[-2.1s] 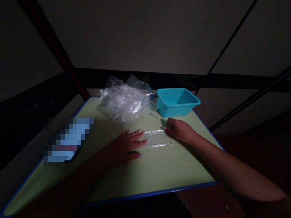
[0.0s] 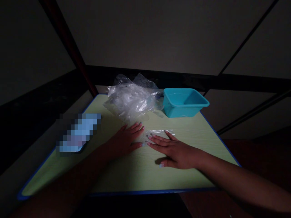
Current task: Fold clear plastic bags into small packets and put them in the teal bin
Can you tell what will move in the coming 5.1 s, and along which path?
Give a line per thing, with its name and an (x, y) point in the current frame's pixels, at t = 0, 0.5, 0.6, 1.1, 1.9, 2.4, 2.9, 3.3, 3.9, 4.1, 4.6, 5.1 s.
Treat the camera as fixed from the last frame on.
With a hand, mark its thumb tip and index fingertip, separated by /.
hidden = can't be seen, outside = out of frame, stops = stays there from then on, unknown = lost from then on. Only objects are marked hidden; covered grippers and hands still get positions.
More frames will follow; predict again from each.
clear plastic bag: (149, 136) (150, 137) (151, 137) (153, 137) (153, 137) (153, 137) (152, 137) (151, 137) (152, 136) (152, 135) (149, 133) (148, 128)
left hand: (142, 144)/(144, 128) (142, 144)/(144, 128) (142, 144)/(144, 127) (147, 155)/(153, 142) (146, 157)/(152, 142) (146, 164)/(153, 140) (144, 148)/(146, 142) (144, 148)/(146, 144) (144, 148)/(147, 144) (145, 149)/(148, 144) (146, 152)/(149, 146) (147, 152)/(150, 142)
right hand: (159, 165)/(147, 143) (164, 147)/(157, 131) (165, 137)/(161, 127) (169, 131)/(171, 131) (167, 131)/(170, 132) (166, 130)/(170, 132) (165, 129)/(166, 124) (164, 132)/(166, 125) (167, 129)/(167, 120) (167, 127)/(167, 118) (152, 121)/(154, 111) (166, 119)/(157, 121)

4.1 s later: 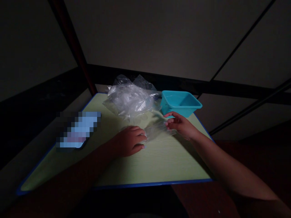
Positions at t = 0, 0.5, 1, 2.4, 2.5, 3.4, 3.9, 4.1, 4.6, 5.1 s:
clear plastic bag: (151, 133) (149, 131) (147, 127) (153, 132) (152, 132) (139, 129) (141, 133) (144, 134) (151, 133) (152, 134)
left hand: (144, 146)/(147, 142) (145, 149)/(148, 143) (146, 149)/(149, 140) (147, 150)/(152, 138) (147, 149)/(151, 140) (136, 118)/(143, 129) (141, 125)/(143, 128) (142, 130)/(143, 132) (139, 118)/(148, 118) (146, 140)/(149, 134)
right hand: (165, 126)/(165, 117) (152, 119)/(154, 111) (165, 118)/(156, 120) (166, 124)/(169, 121) (165, 123)/(167, 119) (141, 134)/(137, 122) (145, 145)/(143, 127) (152, 147)/(151, 126) (159, 140)/(165, 121) (166, 128)/(168, 125)

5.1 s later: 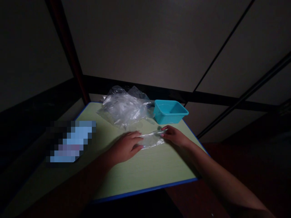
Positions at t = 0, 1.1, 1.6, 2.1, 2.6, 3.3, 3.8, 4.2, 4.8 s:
left hand: (143, 146)/(145, 141) (144, 156)/(145, 139) (149, 159)/(149, 146) (149, 157)/(149, 147) (149, 156)/(149, 146) (149, 157)/(149, 146) stops
right hand: (160, 134)/(162, 131) (161, 142)/(157, 130) (159, 132)/(161, 129) (159, 132)/(161, 132) (159, 133)/(164, 134) (161, 131)/(165, 138) (159, 135)/(164, 135) (162, 131)/(166, 133) (154, 128)/(157, 122)

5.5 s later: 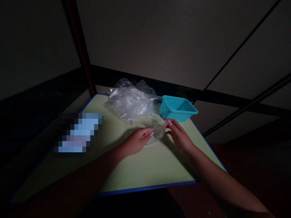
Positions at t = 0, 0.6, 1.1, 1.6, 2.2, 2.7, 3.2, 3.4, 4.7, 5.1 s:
clear plastic bag: (155, 133) (156, 136) (155, 135) (156, 135) (155, 134) (144, 137) (146, 137) (146, 136) (144, 135) (147, 132)
left hand: (153, 134)/(157, 131) (154, 137)/(159, 134) (152, 147)/(153, 144) (152, 148)/(154, 144) (154, 135)/(155, 137) (146, 122)/(148, 131) (148, 127)/(142, 133) (148, 128)/(142, 133) (144, 122)/(139, 125) (138, 113)/(140, 123)
right hand: (167, 123)/(165, 120) (166, 134)/(168, 131) (165, 132)/(166, 128) unknown

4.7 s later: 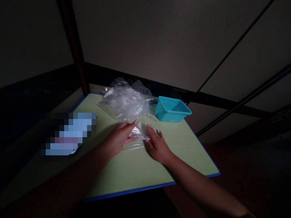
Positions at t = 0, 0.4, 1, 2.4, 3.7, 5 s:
clear plastic bag: (140, 135) (143, 132) (146, 135) (139, 138) (136, 138) (136, 139)
left hand: (140, 122)/(135, 125) (134, 113)/(136, 123) (136, 118)/(141, 132) (139, 128)/(143, 130) (139, 132)/(137, 122) (137, 137)/(137, 125)
right hand: (147, 141)/(146, 126) (151, 134)/(151, 124) (152, 133)/(150, 131) (144, 147)/(144, 128) (148, 143)/(144, 127) (147, 142)/(144, 127)

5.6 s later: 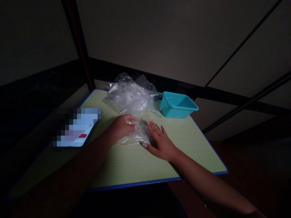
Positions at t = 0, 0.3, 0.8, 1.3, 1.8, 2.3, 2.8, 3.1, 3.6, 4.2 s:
clear plastic bag: (138, 134) (137, 134) (135, 136) (135, 135) (140, 136) (133, 133) (142, 136) (145, 135) (132, 129) (139, 135)
left hand: (139, 128)/(138, 122) (137, 126)/(138, 123) (132, 124)/(136, 124) (133, 125)/(135, 123) (141, 126)/(142, 119) (153, 142)/(151, 129) (144, 138)/(141, 123) (144, 138)/(148, 125) (154, 144)/(151, 128) (137, 143)/(133, 129)
right hand: (144, 144)/(146, 122) (144, 147)/(145, 126) (143, 153)/(140, 133) (142, 155)/(138, 136) (141, 158)/(135, 141) (141, 160)/(137, 136) (143, 149)/(138, 135) (145, 143)/(145, 124) (145, 155)/(143, 127) (143, 156)/(144, 127)

